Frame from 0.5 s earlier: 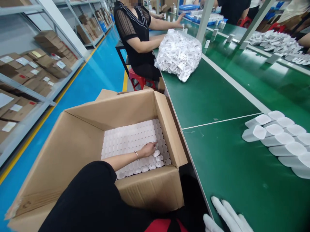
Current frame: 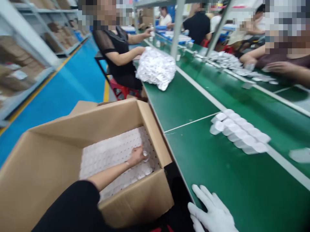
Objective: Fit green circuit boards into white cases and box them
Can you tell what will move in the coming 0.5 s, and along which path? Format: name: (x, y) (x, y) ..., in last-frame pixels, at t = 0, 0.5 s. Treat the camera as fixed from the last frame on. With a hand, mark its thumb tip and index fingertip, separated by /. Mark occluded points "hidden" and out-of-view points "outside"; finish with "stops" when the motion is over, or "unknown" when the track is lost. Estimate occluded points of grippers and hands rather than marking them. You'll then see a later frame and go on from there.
small bunch of white cases: (145, 155) (255, 171)
left hand: (145, 155)/(143, 140) (254, 168)/(244, 120)
right hand: (199, 215)/(189, 208) (238, 219)/(225, 209)

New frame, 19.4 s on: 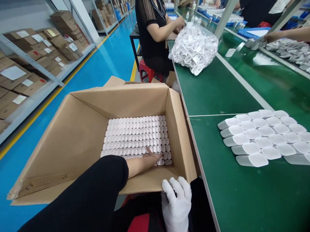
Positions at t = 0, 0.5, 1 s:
row of white cases: (156, 160) (159, 159) (199, 136)
large open cardboard box: (116, 139) (120, 137) (117, 132)
left hand: (164, 155)/(159, 151) (162, 155)/(146, 145) (231, 162)/(219, 103)
right hand: (168, 186)/(164, 182) (169, 185)/(164, 181) (166, 175)/(162, 170)

